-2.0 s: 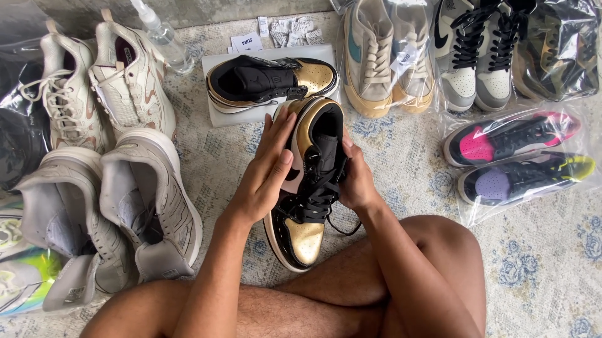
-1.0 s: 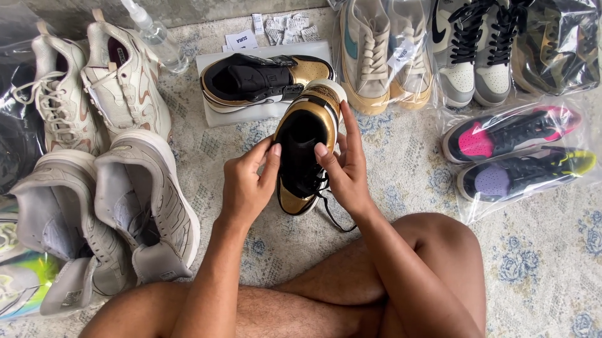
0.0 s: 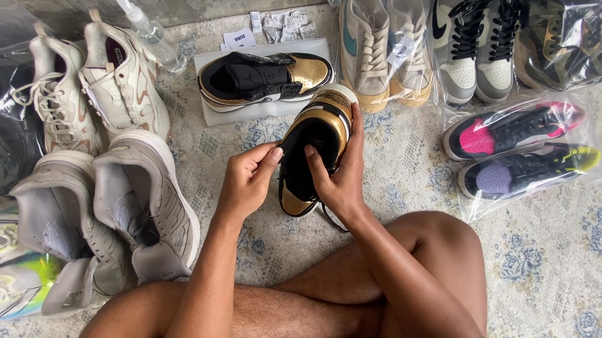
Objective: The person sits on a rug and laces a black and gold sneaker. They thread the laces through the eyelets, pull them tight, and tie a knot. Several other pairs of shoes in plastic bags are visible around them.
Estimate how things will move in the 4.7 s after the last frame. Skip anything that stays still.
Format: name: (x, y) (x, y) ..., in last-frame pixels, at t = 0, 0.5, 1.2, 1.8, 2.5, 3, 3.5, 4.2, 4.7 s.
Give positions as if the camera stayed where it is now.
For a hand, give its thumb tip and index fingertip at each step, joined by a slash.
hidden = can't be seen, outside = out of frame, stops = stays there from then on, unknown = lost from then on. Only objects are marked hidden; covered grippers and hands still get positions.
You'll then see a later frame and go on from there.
black and gold sneaker: (314, 150) (308, 158) (298, 185) (301, 187) (300, 179) stops
black shoelace: (328, 214) (328, 214) (328, 214) (328, 214) (308, 198) (307, 193) (303, 187) (293, 180) (304, 191)
left hand: (274, 154)/(290, 146) (264, 142)/(280, 139) (292, 151)/(258, 108) (295, 159)/(271, 112) (308, 182)/(303, 178) (299, 179)/(296, 180) (285, 183)/(281, 183) (231, 188)/(223, 189) (261, 184)/(255, 176)
right hand: (306, 148)/(355, 105) (289, 169)/(344, 97) (328, 167)/(314, 127) (345, 169)/(319, 146) (310, 171)/(308, 121) (312, 170)/(308, 121) (316, 167)/(312, 121) (320, 162)/(315, 119) (315, 165)/(317, 119)

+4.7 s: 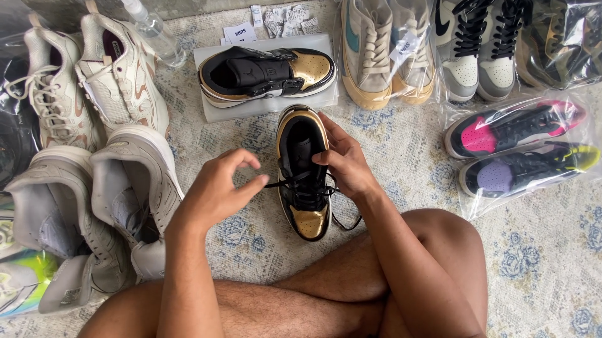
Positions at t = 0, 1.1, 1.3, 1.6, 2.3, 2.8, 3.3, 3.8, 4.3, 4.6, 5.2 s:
left hand: (262, 181)/(256, 173) (263, 171)/(268, 171) (261, 171)/(267, 171) (265, 171)/(269, 172) (279, 168)/(266, 171) (276, 158)/(269, 168) (290, 158)/(282, 170) (281, 158)/(275, 169) (286, 159)/(273, 171) (284, 157)/(274, 165) (299, 160)/(289, 158)
right hand: (316, 161)/(318, 115) (290, 168)/(323, 112) (289, 169)/(323, 111) (291, 168)/(322, 112) (293, 165)/(321, 113) (296, 161)/(324, 112) (320, 145)/(328, 129) (324, 151)/(322, 135) (325, 149)/(324, 130) (318, 145)/(320, 129) (326, 149)/(330, 172)

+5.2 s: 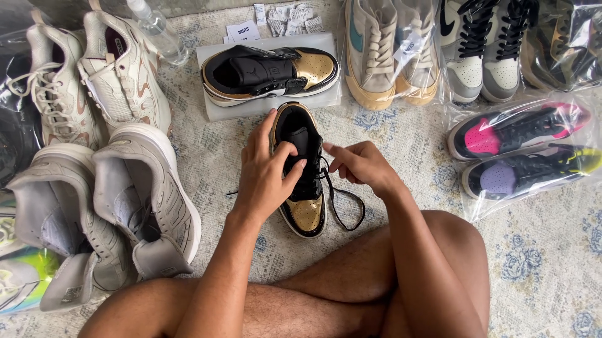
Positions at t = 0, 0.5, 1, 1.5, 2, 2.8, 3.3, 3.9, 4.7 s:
left hand: (302, 159)/(292, 156) (309, 159)/(312, 154) (295, 159)/(293, 159) (285, 163)/(282, 167) (303, 156)/(304, 153) (303, 155)/(301, 158) (309, 156)/(308, 150) (305, 156)/(306, 158) (300, 162)/(296, 176)
right hand: (330, 148)/(333, 171) (327, 158)/(328, 170) (328, 154)/(328, 163) (322, 153)/(323, 163) (324, 160)/(326, 166) (327, 163)/(326, 162) (327, 165)/(323, 139) (325, 163)/(318, 139) (314, 176)/(307, 152)

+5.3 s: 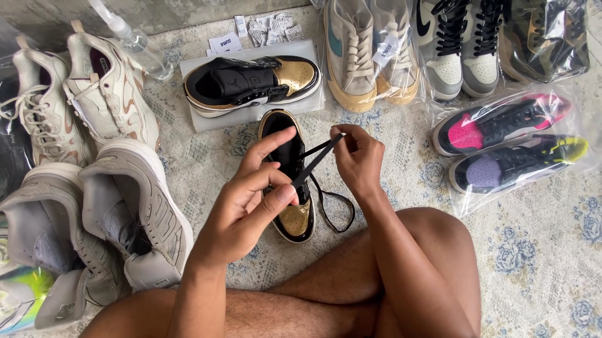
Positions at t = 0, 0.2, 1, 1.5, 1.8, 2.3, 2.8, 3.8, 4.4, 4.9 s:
black shoelace: (315, 163) (336, 168) (316, 180) (302, 186) (294, 177) (289, 172) (287, 170) (281, 180) stops
left hand: (290, 197)/(295, 207) (313, 205)/(308, 207) (301, 176)/(296, 180) (279, 172)/(287, 180) (248, 161)/(253, 181) (228, 170)/(229, 194) (200, 164)/(198, 184) (229, 185)/(214, 203) (219, 160)/(211, 181) (214, 159)/(210, 179)
right hand: (334, 132)/(334, 129) (368, 116)/(348, 119) (324, 165)/(325, 159) (327, 173)/(328, 174) (330, 174)/(327, 176) (340, 163)/(339, 165) (334, 168)/(331, 168) (307, 177)/(291, 168) (321, 198)/(309, 188) (333, 203)/(325, 192)

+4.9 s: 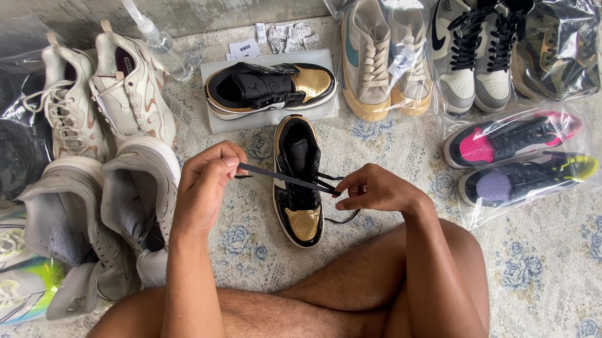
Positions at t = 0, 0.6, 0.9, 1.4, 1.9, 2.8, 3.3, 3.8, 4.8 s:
black shoelace: (297, 182) (301, 183) (302, 186) (302, 185) (302, 181) (310, 189) (303, 185) (300, 188) (296, 198)
left hand: (232, 161)/(227, 180) (242, 162)/(242, 178) (257, 177)/(254, 178) (255, 166)/(246, 160) (226, 140)/(225, 145) (286, 161)/(277, 151) (295, 175)/(287, 171) (299, 186)/(297, 166) (274, 177)/(272, 175)
right hand: (343, 208)/(335, 198) (341, 205)/(337, 199) (343, 207)/(342, 198) (338, 209)/(339, 200) (336, 210)/(337, 201) (340, 175)/(333, 159) (308, 180)/(305, 174) (306, 180)/(306, 177) (306, 176)/(303, 172)

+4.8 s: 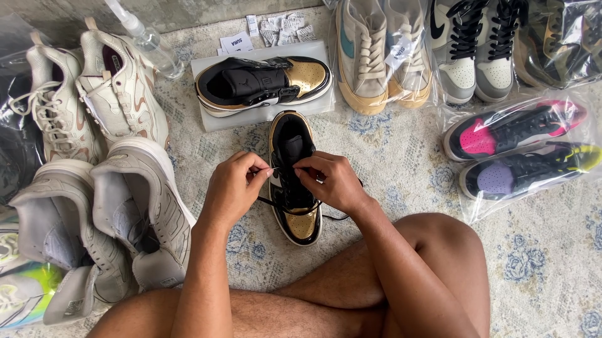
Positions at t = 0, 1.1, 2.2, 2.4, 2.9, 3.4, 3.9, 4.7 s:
left hand: (268, 173)/(266, 172) (282, 161)/(271, 165) (272, 162)/(272, 163) (270, 162)/(270, 164) (274, 162)/(270, 163) (279, 174)/(268, 170) (275, 171)/(275, 171) (277, 162)/(272, 170)
right hand: (301, 172)/(297, 168) (293, 168)/(288, 159) (298, 163)/(297, 165) (305, 163)/(303, 165) (310, 156)/(314, 135) (287, 166)/(285, 161) (290, 166)/(289, 163) (291, 169)/(291, 164)

